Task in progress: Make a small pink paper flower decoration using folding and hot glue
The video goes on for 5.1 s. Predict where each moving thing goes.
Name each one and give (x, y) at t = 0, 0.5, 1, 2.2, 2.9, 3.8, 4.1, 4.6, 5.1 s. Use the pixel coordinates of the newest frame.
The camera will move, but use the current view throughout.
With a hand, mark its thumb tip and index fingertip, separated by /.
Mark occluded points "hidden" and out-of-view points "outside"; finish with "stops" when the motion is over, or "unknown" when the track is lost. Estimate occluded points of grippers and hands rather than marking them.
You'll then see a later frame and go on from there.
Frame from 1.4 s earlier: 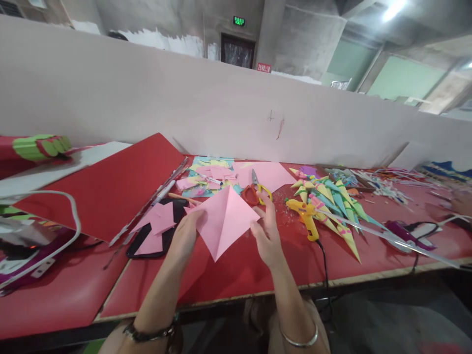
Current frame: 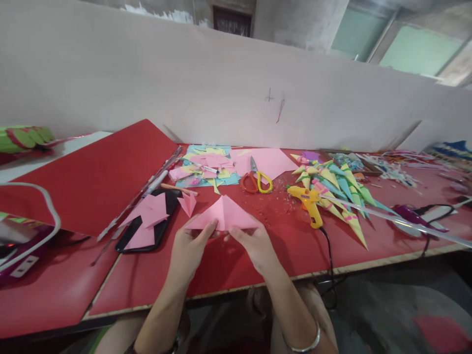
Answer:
pink folding paper: (223, 215) (227, 215) (225, 220) (220, 224) (220, 229) (225, 223) stops
left hand: (217, 221)/(216, 226) (223, 229)/(224, 241) (221, 232)/(219, 241) (217, 235)/(215, 242) (210, 233)/(212, 234) (232, 237)/(229, 228) (223, 226)/(223, 225) (225, 226)/(224, 223) (225, 229)/(225, 227)
right hand: (230, 226)/(232, 220) (230, 227)/(230, 231) (228, 234)/(227, 234) (225, 235)/(221, 235) (229, 229)/(229, 232) (232, 225)/(228, 223) (227, 229)/(224, 226) (235, 225)/(243, 210) (234, 223)/(230, 231)

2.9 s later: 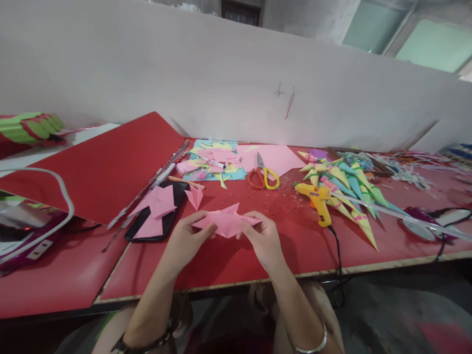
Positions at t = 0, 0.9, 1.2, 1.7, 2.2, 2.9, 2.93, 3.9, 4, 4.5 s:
pink folding paper: (227, 221) (232, 216) (229, 215) (227, 217) (229, 217) (231, 219) (231, 219) (234, 229) stops
left hand: (218, 224)/(219, 226) (239, 229)/(235, 221) (230, 219)/(230, 217) (232, 219)/(231, 216) (233, 221)/(232, 220) (233, 222)/(232, 225) (233, 222)/(232, 224) (231, 226)/(219, 242) (231, 226)/(219, 243) (228, 230)/(211, 251)
right hand: (237, 221)/(237, 225) (239, 218)/(235, 216) (234, 222)/(231, 219) (243, 218)/(251, 204) (242, 216)/(237, 224) (247, 213)/(244, 233) (247, 214)/(244, 233) (236, 232)/(238, 234) (237, 229)/(239, 235) (241, 223)/(243, 235)

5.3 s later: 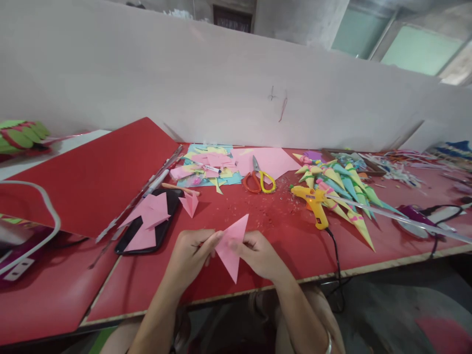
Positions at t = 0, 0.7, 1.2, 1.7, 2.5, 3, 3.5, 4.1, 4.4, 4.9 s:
pink folding paper: (232, 246) (233, 237) (227, 231) (227, 233) (239, 234) (238, 238) (236, 224) (236, 225) (236, 221) (235, 220)
left hand: (219, 232)/(208, 260) (223, 230)/(213, 254) (212, 223)/(213, 258) (214, 224)/(215, 258) (231, 232)/(224, 255) (230, 234)/(222, 255) (230, 234)/(227, 252) (239, 240)/(232, 257) (236, 234)/(235, 253) (234, 233)/(235, 251)
right hand: (228, 241)/(235, 257) (234, 234)/(231, 228) (237, 254)/(221, 227) (228, 249)/(221, 228) (235, 232)/(237, 222) (246, 229)/(235, 211) (237, 236)/(233, 243) (239, 229)/(241, 220) (236, 227)/(238, 223) (239, 225)/(240, 245)

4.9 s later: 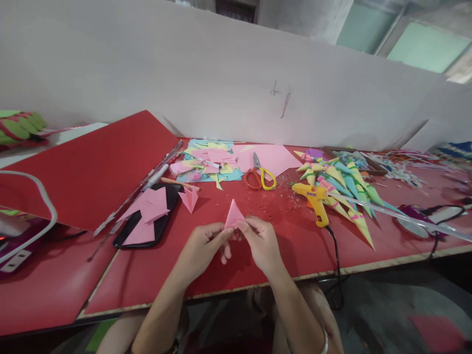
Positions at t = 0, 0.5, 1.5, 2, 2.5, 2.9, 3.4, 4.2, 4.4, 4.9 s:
pink folding paper: (234, 215) (227, 233) (222, 230) (226, 222) (219, 223) (217, 230) (222, 229) (229, 223) (234, 219) (241, 215)
left hand: (233, 229)/(234, 246) (222, 222)/(219, 231) (224, 225)/(221, 233) (219, 219)/(216, 233) (228, 226)/(222, 238) (219, 222)/(213, 250) (214, 217)/(205, 247) (236, 231)/(234, 228) (235, 229)/(231, 237) (210, 221)/(207, 222)
right hand: (238, 221)/(239, 240) (230, 228)/(234, 246) (227, 231)/(238, 254) (235, 224)/(239, 250) (229, 228)/(223, 251) (224, 234)/(216, 256) (226, 236)/(220, 241) (236, 225)/(238, 224) (239, 223)/(243, 225) (248, 216)/(243, 214)

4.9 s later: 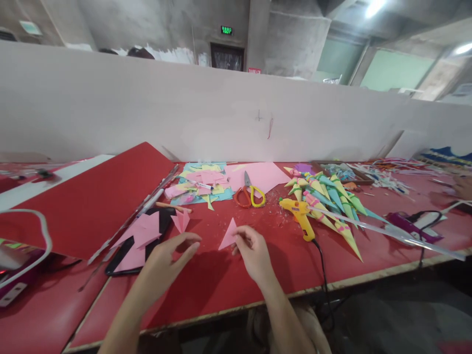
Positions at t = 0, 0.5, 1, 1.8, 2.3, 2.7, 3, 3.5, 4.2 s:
pink folding paper: (229, 235) (224, 239) (225, 239) (222, 239) (225, 234) (228, 236) (227, 240) (224, 242) (220, 242)
left hand: (198, 243)/(198, 244) (217, 252)/(210, 227) (216, 252)/(219, 240) (223, 248)/(224, 243) (217, 244)/(217, 246) (220, 246)/(212, 266) (219, 249)/(212, 270) (218, 250)/(201, 279) (213, 251)/(203, 272)
right hand: (236, 236)/(232, 234) (231, 241)/(223, 241) (232, 243)/(222, 244) (229, 244)/(217, 244) (233, 236)/(229, 232) (224, 247)/(227, 254) (228, 246)/(228, 259) stops

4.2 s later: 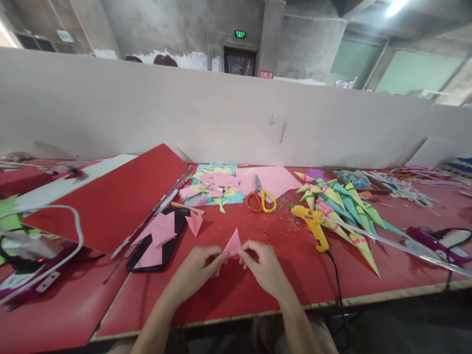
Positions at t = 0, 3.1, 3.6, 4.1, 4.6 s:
pink folding paper: (234, 245) (229, 253) (229, 253) (227, 253) (233, 249)

